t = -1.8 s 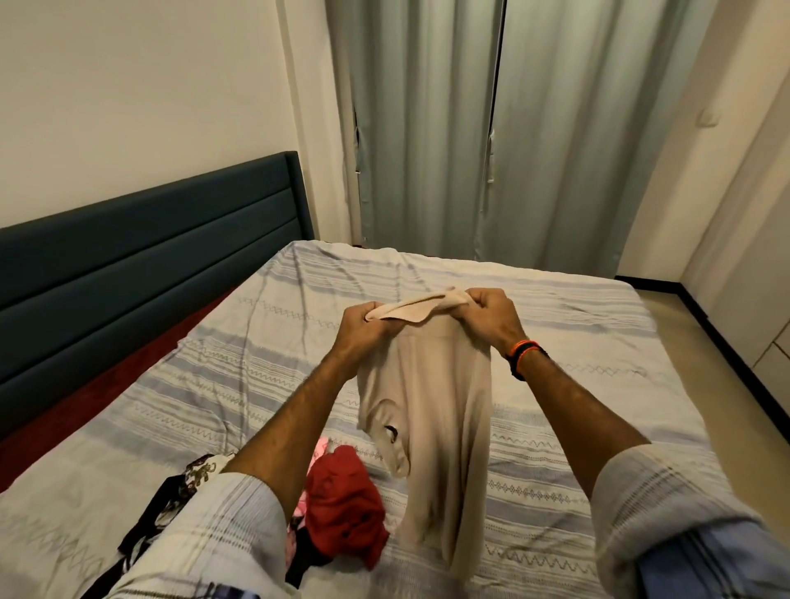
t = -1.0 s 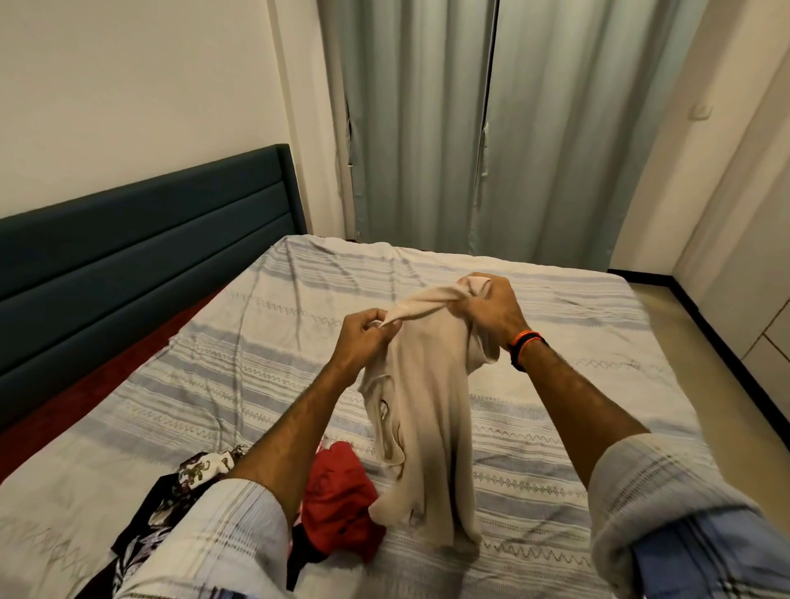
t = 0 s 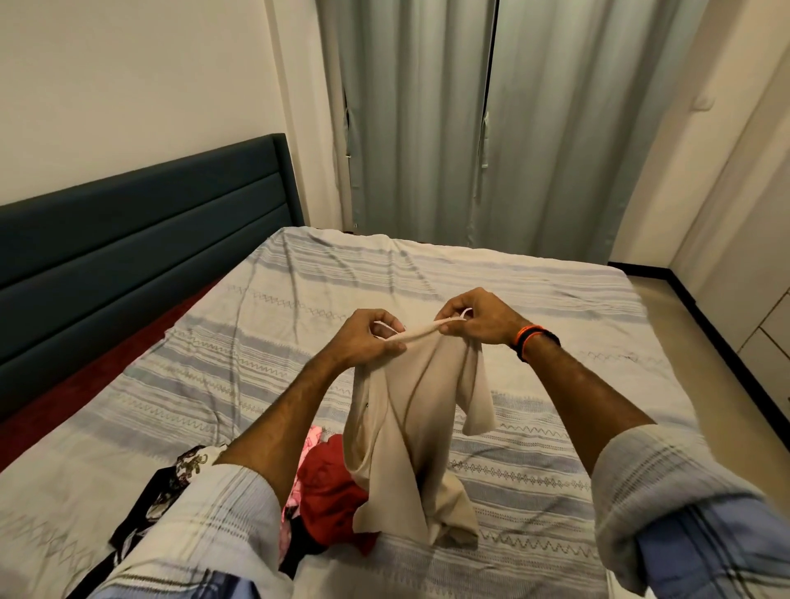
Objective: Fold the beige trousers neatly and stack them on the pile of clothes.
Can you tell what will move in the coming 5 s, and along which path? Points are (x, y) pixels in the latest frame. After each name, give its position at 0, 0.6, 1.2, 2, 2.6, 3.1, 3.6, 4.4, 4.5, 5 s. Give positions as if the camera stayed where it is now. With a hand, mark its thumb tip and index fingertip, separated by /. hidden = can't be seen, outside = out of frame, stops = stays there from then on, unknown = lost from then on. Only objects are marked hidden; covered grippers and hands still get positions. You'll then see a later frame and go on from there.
beige T-shirt: (412, 430) (424, 416) (418, 405) (432, 387) (461, 389) (444, 379) (447, 385) (446, 370) (445, 381) (452, 404)
left hand: (403, 349)/(400, 336) (423, 349)/(412, 336) (421, 321)/(412, 320) (363, 284)/(371, 295) (395, 276)/(397, 268) (402, 224)/(392, 240) (384, 221)/(378, 237) (379, 218)/(385, 237) (389, 229)/(381, 260) (445, 260)/(446, 269)
right hand: (440, 327)/(437, 325) (422, 304)/(420, 306) (441, 280)/(445, 295) (514, 257)/(517, 266) (565, 249)/(559, 251) (564, 244)/(560, 251) (517, 266)/(552, 294) (531, 226)/(529, 249) (517, 242)/(527, 264) (452, 256)/(448, 273)

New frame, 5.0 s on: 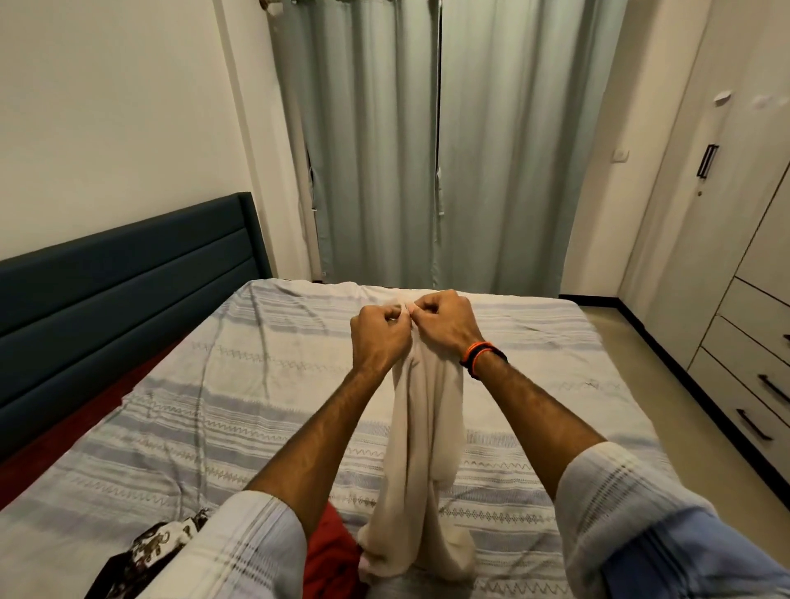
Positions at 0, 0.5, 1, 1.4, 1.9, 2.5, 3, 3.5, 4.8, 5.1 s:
beige T-shirt: (422, 445) (420, 447) (412, 441) (408, 438) (383, 443) (382, 435) (375, 437) (375, 435) (390, 418) (391, 408)
left hand: (405, 307)/(407, 315) (404, 322)/(412, 315) (404, 318)/(391, 306) (398, 316)/(389, 317) (402, 323)/(397, 314) (394, 312)/(389, 298) (387, 307)/(381, 295) (381, 304)/(373, 294) (372, 308)/(354, 298) (367, 294)/(352, 283)
right hand: (411, 303)/(409, 319) (405, 314)/(400, 320) (404, 314)/(397, 320) (412, 319)/(407, 320) (416, 355)/(416, 334) (413, 353)/(399, 346) (387, 399)/(394, 390) (392, 395)/(405, 395) (438, 342)/(442, 339) (443, 361)/(446, 343)

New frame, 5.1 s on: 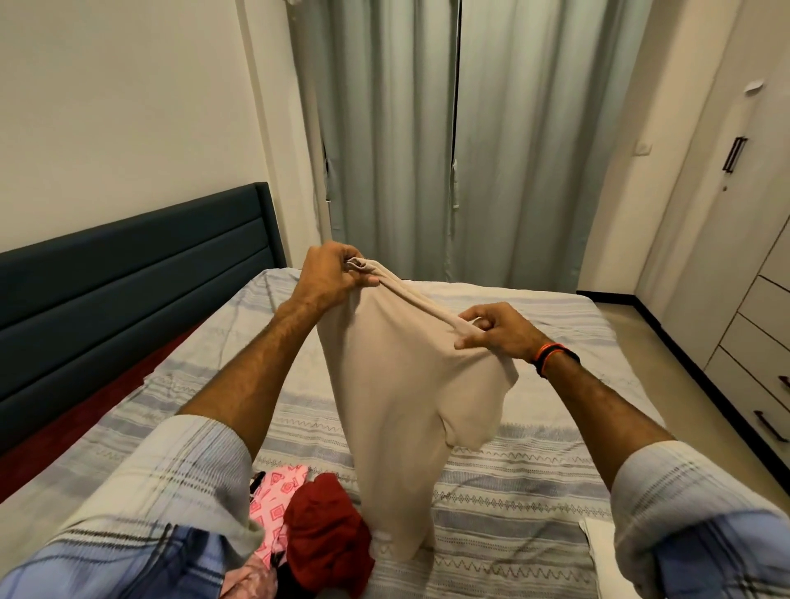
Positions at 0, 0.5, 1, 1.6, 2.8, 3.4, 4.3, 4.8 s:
beige T-shirt: (401, 389) (428, 394) (442, 369) (432, 380) (415, 478) (431, 558) (432, 579) (435, 564)
left hand: (380, 278)/(366, 267) (389, 298)/(372, 281) (382, 246)/(387, 246) (391, 258)/(392, 260) (356, 533)/(374, 526) outside outside outside
right hand: (453, 345)/(456, 329) (500, 326)/(507, 331) (525, 298)/(519, 310) (501, 306)/(501, 318) (482, 510)/(475, 518) outside outside outside

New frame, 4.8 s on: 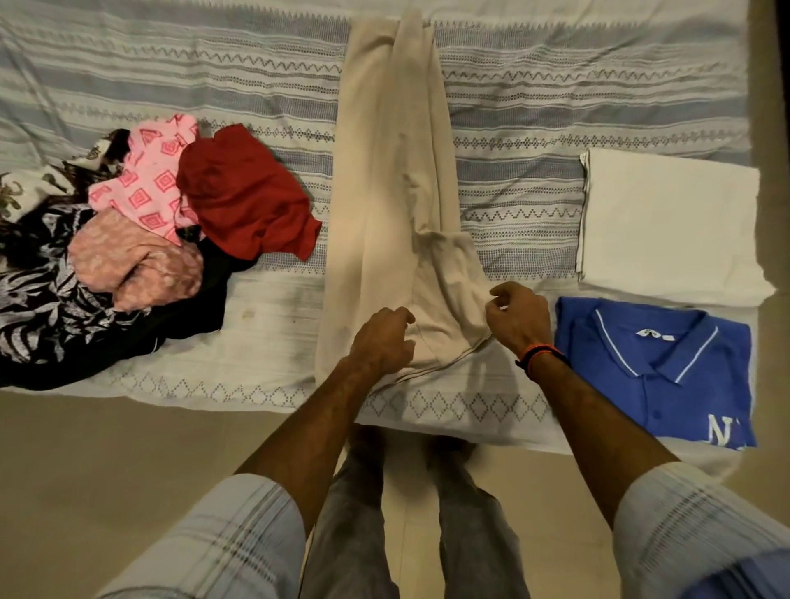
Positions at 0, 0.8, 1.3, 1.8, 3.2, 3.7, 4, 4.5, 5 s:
beige T-shirt: (395, 216) (409, 211) (406, 220) (401, 219) (413, 219) (407, 222) (405, 214) (408, 207) (407, 206)
left hand: (412, 342)/(409, 317) (460, 275)/(448, 285) (468, 293)/(415, 277) (431, 319)/(412, 298) (480, 307)/(467, 288) (443, 323)/(438, 298) (471, 244)/(466, 241) (474, 242)/(461, 225) (493, 248)/(473, 226)
right hand: (492, 305)/(492, 295) (457, 309)/(451, 300) (456, 308)/(472, 282) (460, 272)/(456, 292) (494, 261)/(499, 283) (488, 285)/(498, 278) (492, 284)/(498, 282) (490, 295)/(499, 291) (489, 296)/(498, 293)

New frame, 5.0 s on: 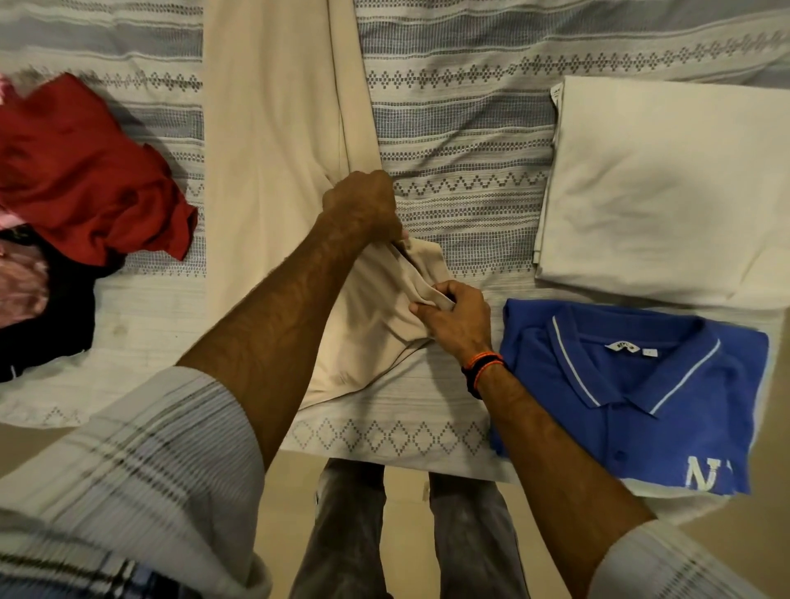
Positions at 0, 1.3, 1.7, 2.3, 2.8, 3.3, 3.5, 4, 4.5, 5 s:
beige T-shirt: (286, 185) (287, 187) (292, 194) (289, 211) (286, 216) (248, 218) (254, 219) (262, 216) (251, 202) (258, 184)
left hand: (413, 237)/(391, 205) (419, 196)/(420, 191) (396, 262)/(398, 232) (382, 374)/(369, 332) (371, 385)/(379, 333) (228, 299)/(268, 319) (274, 331)/(273, 335) (268, 352)/(266, 354) (257, 296)/(240, 281) (261, 166)/(252, 155)
right hand: (410, 301)/(423, 296) (412, 302)/(433, 305) (430, 307)/(463, 296) (426, 303)/(439, 298) (434, 311)/(442, 296) (246, 372)/(258, 327) (298, 338)/(309, 317) (330, 337)/(349, 337) (312, 294)/(333, 276) (313, 180)/(330, 171)

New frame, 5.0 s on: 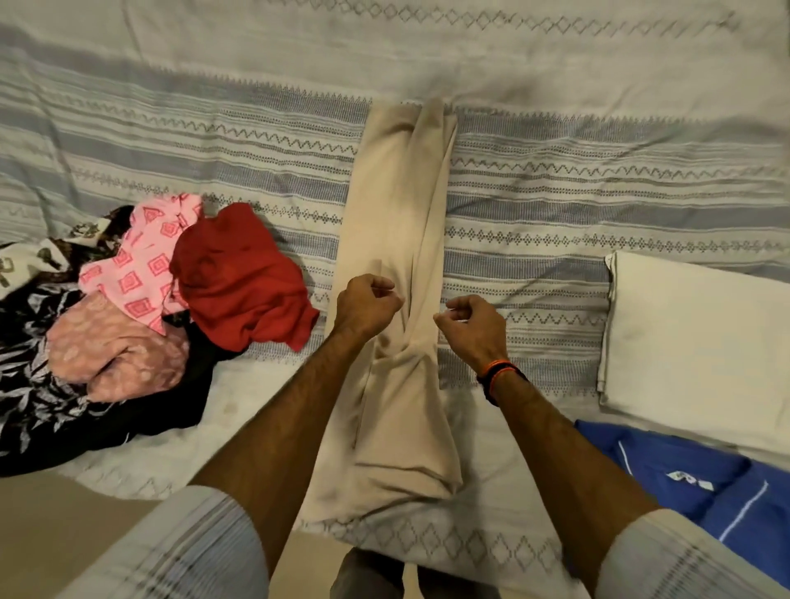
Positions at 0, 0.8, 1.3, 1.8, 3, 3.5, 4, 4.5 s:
beige T-shirt: (395, 309) (393, 271) (395, 272) (399, 271) (395, 286) (394, 304) (394, 304) (396, 292)
left hand: (401, 297)/(394, 287) (435, 205)/(422, 208) (427, 182)/(410, 177) (441, 155)/(416, 149) (451, 155)/(415, 140) (428, 224)/(400, 202) (392, 361)/(367, 331) (332, 467)/(302, 434)
right hand: (439, 312)/(450, 305) (437, 199)/(450, 203) (458, 168)/(455, 171) (449, 129)/(446, 121) (444, 131)/(468, 124) (430, 214)/(447, 192) (408, 358)/(423, 329) (416, 473)/(453, 445)

